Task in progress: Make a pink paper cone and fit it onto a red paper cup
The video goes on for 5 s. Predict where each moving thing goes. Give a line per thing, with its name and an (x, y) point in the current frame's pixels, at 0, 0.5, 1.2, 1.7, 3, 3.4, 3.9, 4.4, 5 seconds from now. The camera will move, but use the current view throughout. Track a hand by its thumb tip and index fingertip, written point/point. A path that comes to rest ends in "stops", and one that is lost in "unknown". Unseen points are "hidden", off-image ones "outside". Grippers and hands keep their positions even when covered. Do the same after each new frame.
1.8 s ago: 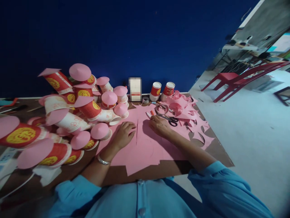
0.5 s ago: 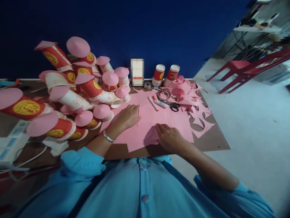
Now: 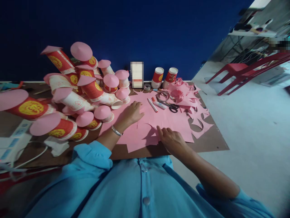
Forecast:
pink paper sheet: (165, 124) (164, 118) (158, 122) (152, 131) (150, 127) stops
white marker pen: (153, 105) (153, 105) (153, 105) (153, 105) (152, 102) (151, 100) (150, 96) (143, 100) (144, 105)
red marker cap: (149, 99) (149, 99) (149, 99) (149, 99) hidden hidden hidden (138, 101) (135, 102)
left hand: (143, 113)/(142, 106) (143, 107)/(138, 104) (129, 117)/(128, 110) (126, 120)/(129, 117) (130, 120)/(132, 118) (130, 121)/(133, 119) (139, 110)/(142, 108) (137, 102)/(138, 102) (133, 100)/(135, 101)
right hand: (165, 136)/(158, 128) (178, 126)/(173, 124) (158, 146)/(152, 145) (167, 109)/(165, 103) (154, 98)/(156, 99) (152, 100)/(152, 100) (151, 98)/(149, 97) (140, 101)/(141, 100) (145, 106)/(142, 105)

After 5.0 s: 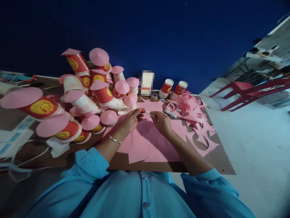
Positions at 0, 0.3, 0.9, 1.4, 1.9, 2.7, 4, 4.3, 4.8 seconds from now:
white marker pen: (153, 115) (153, 116) (152, 118) (158, 109) stops
red marker cap: (143, 111) (144, 112) (145, 114) (149, 106) stops
thin tape roll: (170, 106) (170, 106) (170, 106) (170, 106) (170, 106) (170, 106) (175, 100) (147, 121) (137, 128)
left hand: (142, 109)/(143, 110) (144, 111)/(144, 110) (147, 113)/(149, 115) (150, 126)/(152, 125) (140, 121)/(144, 119) (129, 142)/(134, 136) (133, 131)/(137, 130) (131, 122)/(136, 120) (129, 122)/(134, 120)
right hand: (152, 116)/(149, 114) (152, 116)/(149, 114) (151, 117)/(148, 116) (157, 109)/(155, 109) (163, 126)/(161, 120) (152, 132)/(149, 124) (175, 108)/(174, 108) (153, 127)/(152, 128) (144, 133)/(145, 135)

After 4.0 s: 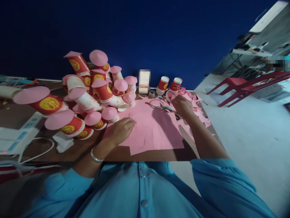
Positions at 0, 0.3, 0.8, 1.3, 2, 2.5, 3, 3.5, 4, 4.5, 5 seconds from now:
white marker pen: (156, 106) (156, 106) (156, 106) (156, 106) (156, 106) (156, 106) (156, 106) (156, 106) (154, 109) (148, 119) (166, 111)
red marker cap: (147, 103) (147, 103) (147, 103) (147, 103) (147, 103) (147, 103) (147, 103) (147, 103) (145, 107) (136, 123) (129, 126)
thin tape roll: (171, 96) (145, 116) (137, 123) stops
left hand: (133, 125)/(136, 124) (130, 118)/(135, 116) (129, 117)/(134, 115) (129, 117)/(133, 116) (135, 121)/(137, 116) (138, 127)/(138, 116) (137, 124)/(138, 115) (135, 121)/(137, 116) (134, 120)/(134, 113) (138, 124)/(139, 119) (130, 127)/(129, 127)
right hand: (171, 102)/(170, 104) (151, 121)/(150, 123) (143, 127)/(144, 130) (145, 126)/(143, 128) (177, 111)/(175, 113) (180, 114)/(178, 115) unknown

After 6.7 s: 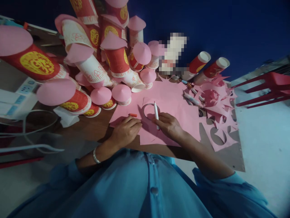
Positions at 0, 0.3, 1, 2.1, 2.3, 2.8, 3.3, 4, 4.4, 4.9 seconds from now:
white marker pen: (156, 115) (156, 115) (186, 107) (149, 96) (148, 97) (146, 99) (162, 97) (170, 120) (167, 128) (178, 129)
left hand: (139, 126)/(142, 126) (140, 126)/(142, 125) (156, 126)/(161, 121) (153, 123)/(159, 119) (153, 124)/(160, 119) (152, 124)/(159, 120) (151, 123)/(160, 119) (149, 119)/(155, 121) (150, 120)/(155, 122) (149, 119)/(156, 119)
right hand: (156, 120)/(150, 120) (157, 121)/(149, 120) (185, 107)/(182, 102) (143, 94)/(148, 97) (141, 94)/(147, 97) (143, 95)/(146, 97) (159, 95)/(161, 97) (168, 118)/(167, 119) (165, 126)/(163, 127) (177, 129)/(176, 129)

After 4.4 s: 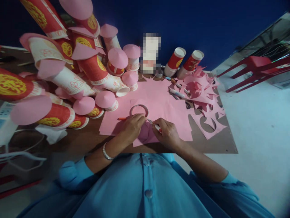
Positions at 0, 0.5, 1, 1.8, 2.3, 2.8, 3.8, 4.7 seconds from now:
white marker pen: (155, 126) (164, 125) (163, 130) (141, 133) (133, 127) (131, 123) (149, 130) (173, 116)
left hand: (140, 121)/(146, 122) (139, 120)/(146, 119) (133, 114)/(145, 107) (139, 118)/(149, 109) (137, 117)/(149, 109) stops
right hand: (153, 125)/(152, 126) (163, 125)/(163, 126) (162, 130)/(161, 130) (141, 135)/(141, 136) (134, 134)/(135, 136) (130, 129)/(129, 129) (147, 131)/(147, 131) (173, 122)/(169, 119)

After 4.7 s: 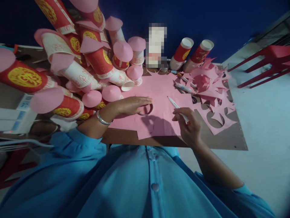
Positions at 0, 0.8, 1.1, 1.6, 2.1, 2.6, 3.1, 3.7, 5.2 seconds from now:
white marker pen: (178, 109) (175, 109) (165, 114) (155, 107) (137, 104) (133, 99) (132, 97) (160, 90) (157, 112)
red marker cap: hidden hidden (127, 113) (127, 113) (127, 113) (127, 113) (127, 113) (128, 114) (145, 112)
left hand: (142, 109)/(153, 103) (130, 113)/(134, 111) (130, 123)/(134, 120) (141, 126)/(148, 118) (141, 127)/(145, 120) (142, 126)/(147, 117) (143, 125)/(147, 116) (126, 116)/(128, 113) (146, 112)/(147, 111)
right hand: (177, 115)/(173, 112) (174, 116)/(175, 109) (165, 116)/(165, 114) (154, 108)/(156, 107) (132, 104)/(133, 104) (132, 100)/(132, 100) (130, 94)/(132, 95) (160, 90)/(160, 87) (162, 110)/(160, 114)

